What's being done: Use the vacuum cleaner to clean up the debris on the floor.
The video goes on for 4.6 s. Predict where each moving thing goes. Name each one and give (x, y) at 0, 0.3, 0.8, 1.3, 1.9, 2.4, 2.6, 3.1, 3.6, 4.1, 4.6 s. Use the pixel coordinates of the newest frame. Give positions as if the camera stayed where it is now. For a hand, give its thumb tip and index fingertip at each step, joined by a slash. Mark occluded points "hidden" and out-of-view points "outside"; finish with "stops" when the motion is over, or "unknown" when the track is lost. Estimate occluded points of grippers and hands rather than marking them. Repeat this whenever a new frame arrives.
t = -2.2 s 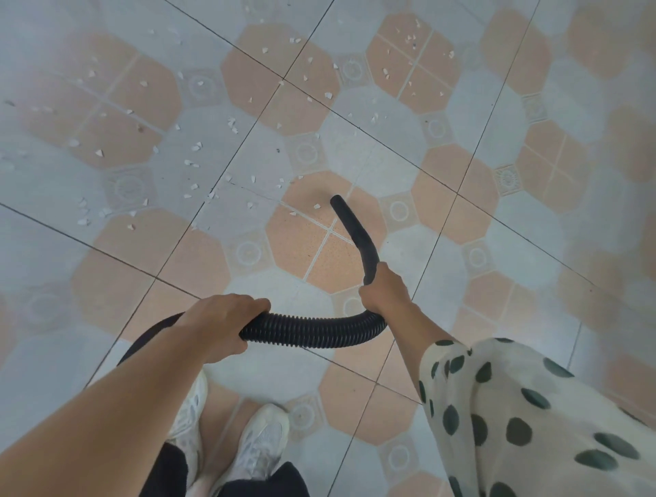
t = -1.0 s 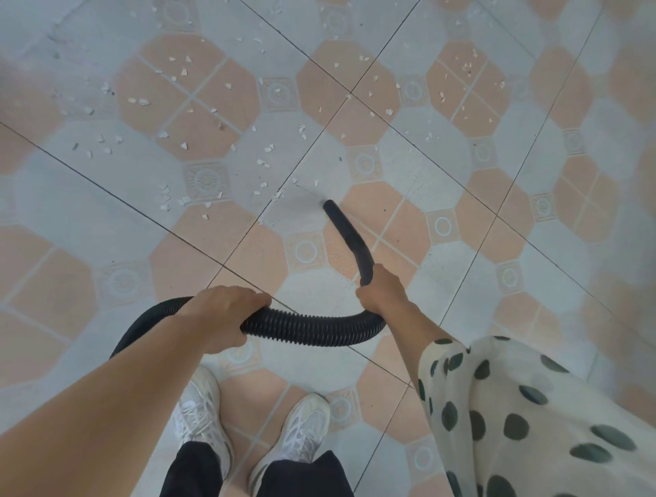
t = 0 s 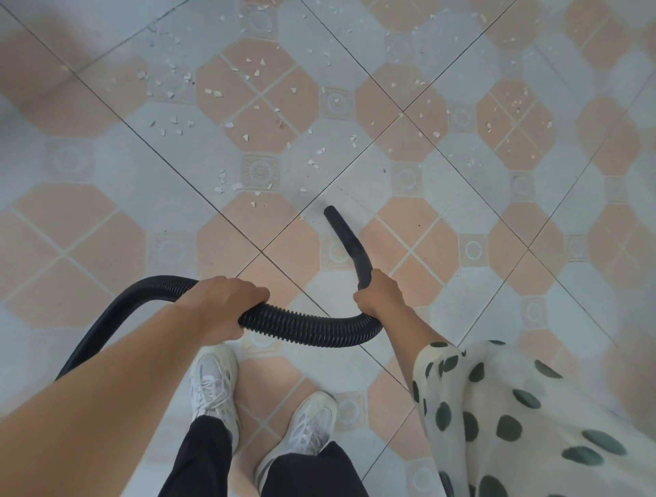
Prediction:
black vacuum cleaner hose with nozzle: (320, 332) (310, 344) (290, 306) (283, 253) (258, 329) (217, 306) (206, 299) (250, 251) (307, 214) (273, 200) (256, 219)
left hand: (241, 315)/(258, 306) (227, 328)/(245, 319) (208, 299)/(223, 290) (206, 251)/(216, 237) (163, 317)/(181, 307) (114, 302)/(130, 292) (102, 293)/(120, 283) (163, 245)/(173, 231) (233, 212)/(244, 201) (199, 209)/(210, 194) (174, 223)/(184, 207)
right hand: (360, 297)/(369, 281) (349, 304)/(355, 288) (338, 268)/(349, 250) (336, 218)/(345, 207) (296, 282)/(305, 265) (260, 255)/(269, 238) (251, 251)/(261, 236) (304, 213)/(315, 198) (347, 174)/(353, 164) (309, 152)/(314, 139) (297, 173)/(303, 161)

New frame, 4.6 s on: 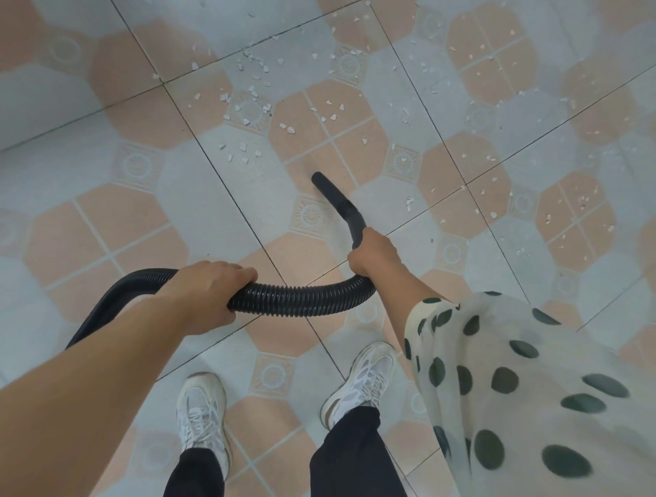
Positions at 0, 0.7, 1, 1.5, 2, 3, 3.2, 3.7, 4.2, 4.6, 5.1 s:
black vacuum cleaner hose with nozzle: (310, 301) (415, 312) (457, 289) (436, 343) (445, 342) (524, 371) (552, 361) (600, 353) (575, 344) (549, 314) (557, 332)
left hand: (235, 298)/(249, 287) (361, 293)/(373, 283) (408, 281)/(423, 270) (389, 325)/(404, 316) (404, 330)/(419, 321) (492, 355)/(504, 347) (523, 344)/(537, 337) (580, 329)/(601, 327) (552, 322)/(566, 320) (522, 300)/(537, 296) (523, 311)/(534, 306)
right hand: (358, 256)/(365, 240) (460, 287)/(467, 275) (496, 264)/(500, 253) (477, 316)/(481, 303) (486, 318)/(493, 303) (557, 354)/(559, 339) (581, 350)/(579, 336) (616, 339)/(609, 331) (589, 315)/(582, 303) (569, 281)/(564, 269) (575, 298)/(570, 284)

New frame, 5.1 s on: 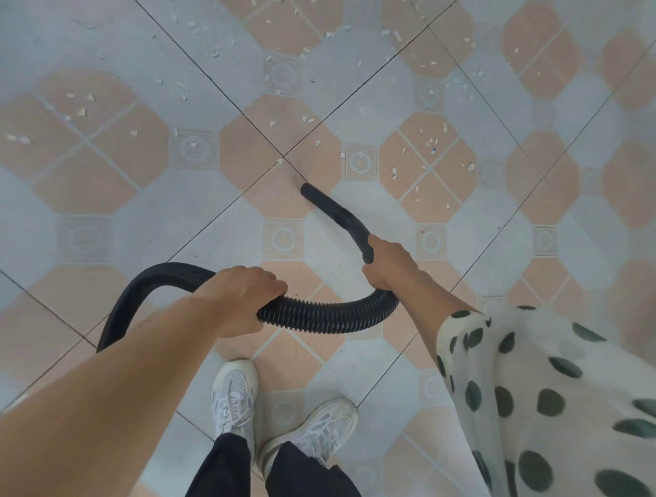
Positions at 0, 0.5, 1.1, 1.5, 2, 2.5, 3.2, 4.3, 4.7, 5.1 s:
black vacuum cleaner hose with nozzle: (334, 319) (296, 272) (303, 276) (305, 246) (341, 286) (346, 275) (372, 309) (439, 328) (458, 308) (477, 251)
left hand: (264, 309)/(274, 300) (224, 271)/(234, 259) (231, 273)/(239, 263) (238, 250)/(245, 239) (275, 278)/(287, 267) (288, 273)/(298, 263) (315, 299)/(326, 290) (398, 315)/(407, 307) (418, 290)/(428, 281) (438, 223)/(449, 214)
right hand: (370, 267)/(371, 250) (340, 221)/(345, 201) (351, 228)/(358, 208) (351, 197)/(358, 177) (388, 243)/(397, 225) (391, 231)/(400, 212) (416, 266)/(424, 245) (481, 300)/(488, 284) (500, 287)/(502, 271) (518, 243)/(518, 232)

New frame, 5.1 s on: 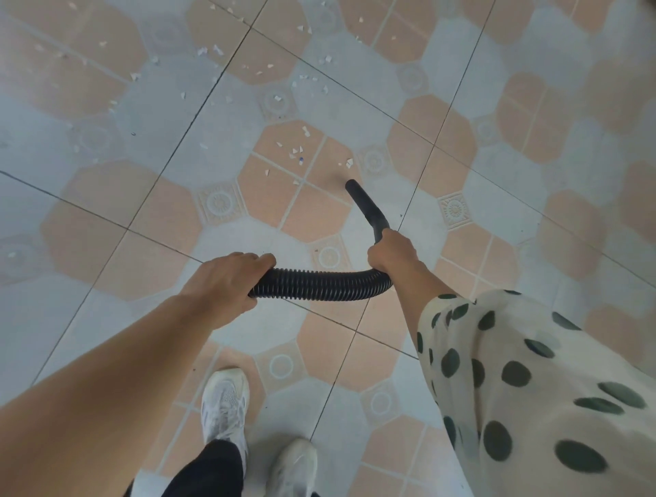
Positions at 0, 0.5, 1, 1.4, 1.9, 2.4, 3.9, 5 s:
black vacuum cleaner hose with nozzle: (327, 286) (346, 247) (342, 248) (325, 287) (301, 304) (307, 269) (306, 194) (331, 137)
left hand: (254, 284)/(266, 268) (284, 252)/(290, 236) (283, 274)/(290, 258) (260, 314)/(269, 297) (231, 330)/(241, 316) (238, 293)/(246, 273) (237, 219)/(243, 197) (254, 124)/(270, 110)
right hand: (380, 255)/(385, 237) (389, 205)/(389, 189) (370, 192)/(381, 172) (359, 217)/(366, 207) (335, 231)/(340, 229) (343, 201)/(348, 200) (339, 147)/(342, 147) (369, 108)/(374, 113)

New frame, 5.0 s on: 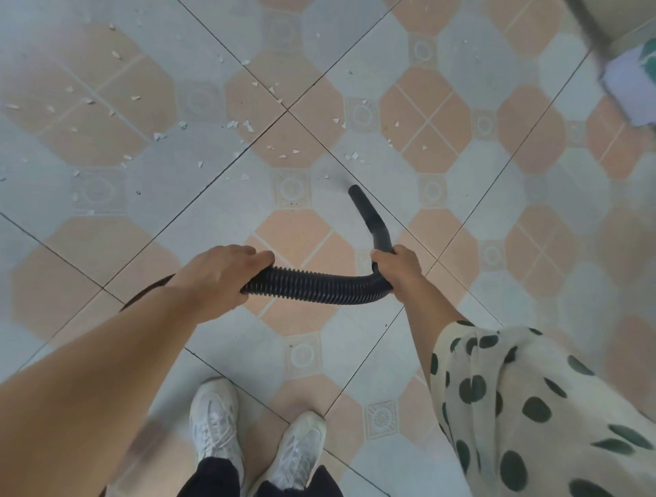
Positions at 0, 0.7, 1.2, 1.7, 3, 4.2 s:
black vacuum cleaner hose with nozzle: (325, 289) (369, 260) (421, 227) (437, 240) (360, 230) (305, 267)
left hand: (246, 278)/(266, 266) (313, 257)/(320, 245) (379, 229)/(381, 218) (396, 235)/(398, 225) (301, 242)/(308, 231) (225, 283)/(239, 272)
right hand: (374, 255)/(378, 257) (405, 211)/(407, 210) (454, 180)/(455, 174) (474, 200)/(476, 196) (389, 175)/(394, 169) (331, 204)/(334, 197)

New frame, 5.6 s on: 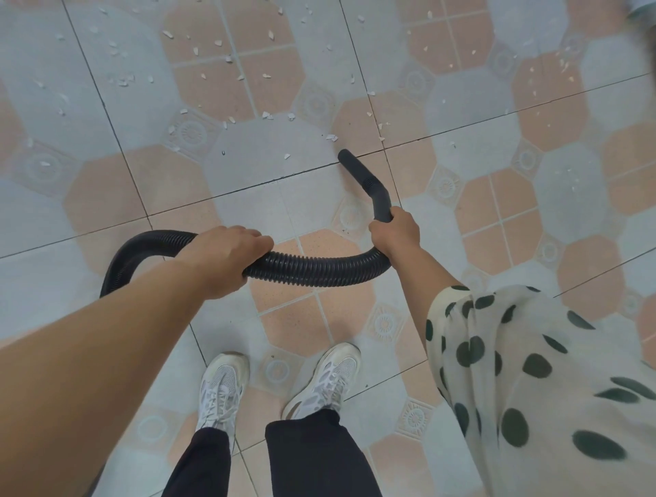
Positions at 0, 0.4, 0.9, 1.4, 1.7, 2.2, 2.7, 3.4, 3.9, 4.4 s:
black vacuum cleaner hose with nozzle: (323, 272) (361, 261) (393, 247) (367, 210) (357, 208) (340, 199) (341, 263) (283, 251) (290, 292) (272, 280)
left hand: (245, 262)/(259, 257) (293, 251)/(307, 246) (332, 237)/(345, 230) (305, 206)/(315, 199) (292, 205)/(302, 198) (271, 197)/(281, 188) (273, 253)/(282, 244) (202, 248)/(212, 239) (212, 278)/(222, 269) (179, 292)/(188, 275)
right hand: (378, 226)/(383, 217) (414, 212)/(418, 204) (440, 198)/(440, 191) (417, 161)/(421, 153) (408, 160)/(413, 153) (389, 148)/(393, 142) (382, 206)/(385, 203) (329, 196)/(342, 171) (334, 248)/(352, 202) (317, 228)/(334, 185)

